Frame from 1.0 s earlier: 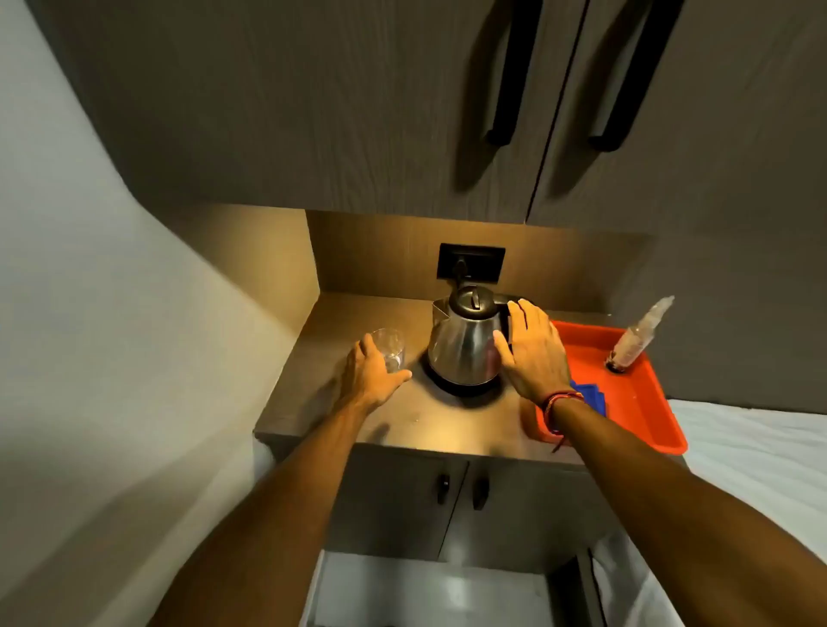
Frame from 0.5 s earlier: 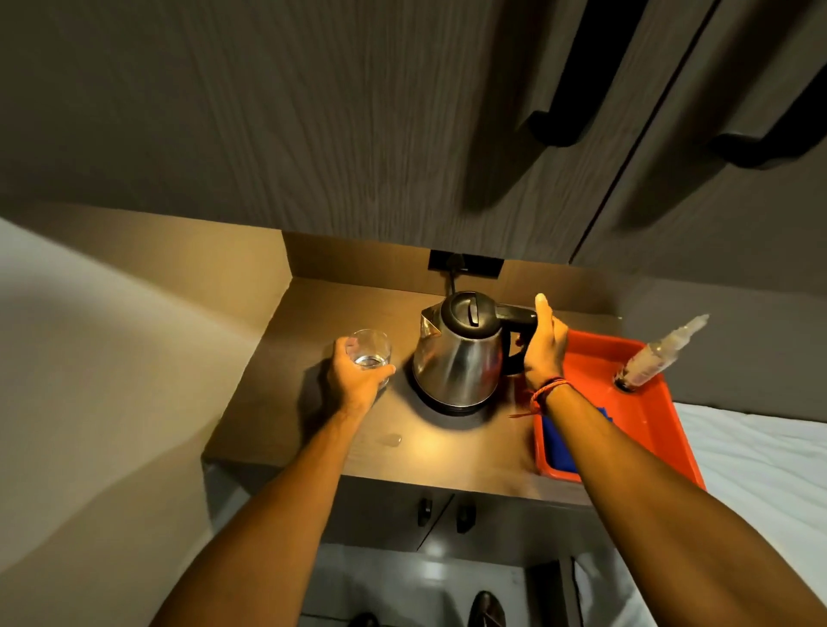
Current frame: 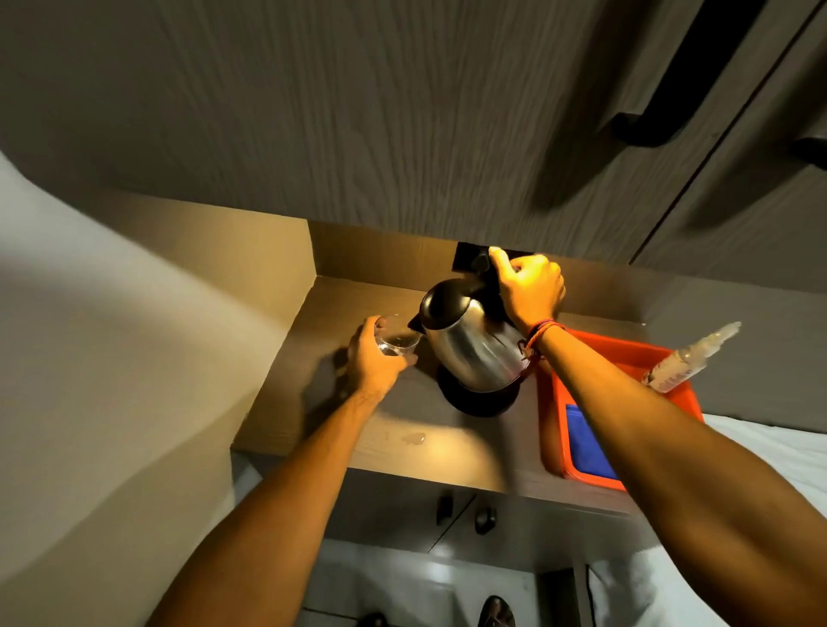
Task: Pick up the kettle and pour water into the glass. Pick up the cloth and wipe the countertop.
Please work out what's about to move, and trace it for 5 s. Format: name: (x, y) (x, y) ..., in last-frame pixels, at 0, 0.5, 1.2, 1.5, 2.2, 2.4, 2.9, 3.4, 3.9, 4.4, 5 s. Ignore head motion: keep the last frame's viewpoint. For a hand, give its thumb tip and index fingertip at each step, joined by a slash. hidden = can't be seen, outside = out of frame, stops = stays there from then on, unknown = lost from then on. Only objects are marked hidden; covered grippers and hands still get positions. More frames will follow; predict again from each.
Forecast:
steel electric kettle: (473, 336) (459, 339) (442, 335) (442, 339) (466, 340) (481, 351) (486, 352) stops
clear drinking glass: (395, 337) (388, 352) (384, 357) (381, 361) (390, 353) (402, 346) (401, 354) (400, 358) stops
folded blue cloth: (589, 445) (589, 445) (589, 445) (589, 445) (589, 445) (589, 445) (589, 445) (589, 445) (610, 446) (609, 417) (422, 430)
left hand: (417, 358)/(387, 324) (409, 374)/(382, 339) (401, 381)/(377, 343) (398, 384)/(374, 346) (413, 374)/(385, 337) (424, 368)/(393, 331) (423, 372)/(389, 336) (463, 332)/(429, 304) (600, 442)/(586, 437) (583, 402)/(569, 409) (408, 412)/(395, 411)
right hand: (495, 251)/(517, 293) (434, 254)/(468, 287) (402, 262)/(439, 285) (400, 266)/(435, 287) (501, 250)/(500, 288) (546, 275)/(535, 301) (562, 307)/(562, 323) (609, 345)/(594, 352) (616, 442)/(619, 446) (616, 408)/(598, 393) (435, 426)/(447, 419)

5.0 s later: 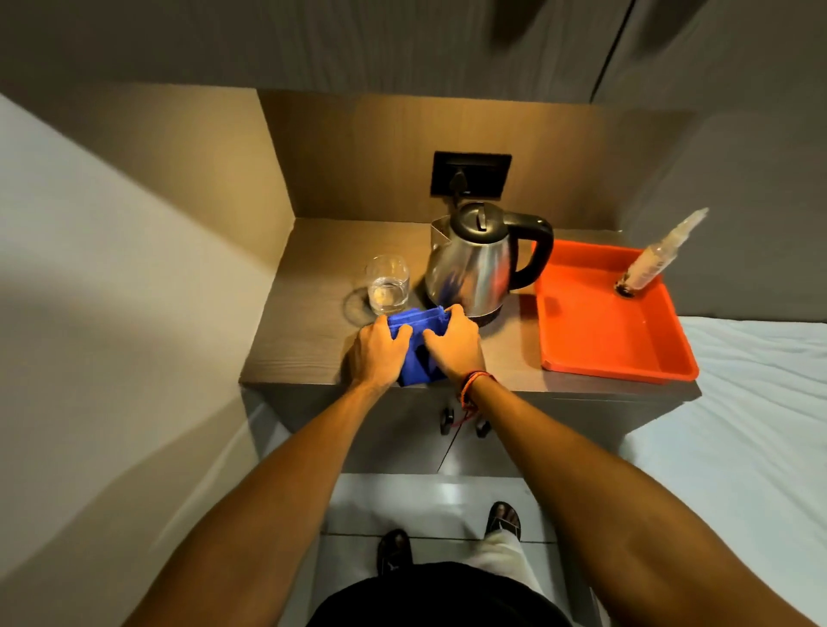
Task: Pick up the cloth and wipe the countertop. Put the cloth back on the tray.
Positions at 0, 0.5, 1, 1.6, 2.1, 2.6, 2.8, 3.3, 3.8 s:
clear drinking glass: (386, 284) (387, 279) (338, 253) (275, 239) (307, 245) (378, 277) (386, 281) stops
folded blue cloth: (417, 343) (400, 344) (393, 322) (308, 327) (385, 317) (415, 348) (418, 350) (417, 350) (471, 328)
left hand: (403, 327)/(390, 330) (413, 294)/(359, 262) (365, 265)/(325, 239) (307, 245)/(255, 223) (338, 253)/(288, 227) (403, 291)/(368, 260) (408, 297)/(378, 266) (387, 280)/(358, 277) (451, 317)/(444, 333)
right hand: (429, 335)/(439, 329) (386, 359)/(409, 325) (381, 332)/(402, 301) (294, 350)/(288, 321) (370, 334)/(371, 304) (411, 363)/(409, 333) (433, 345)/(445, 323) (425, 340)/(443, 342) (468, 321)/(486, 309)

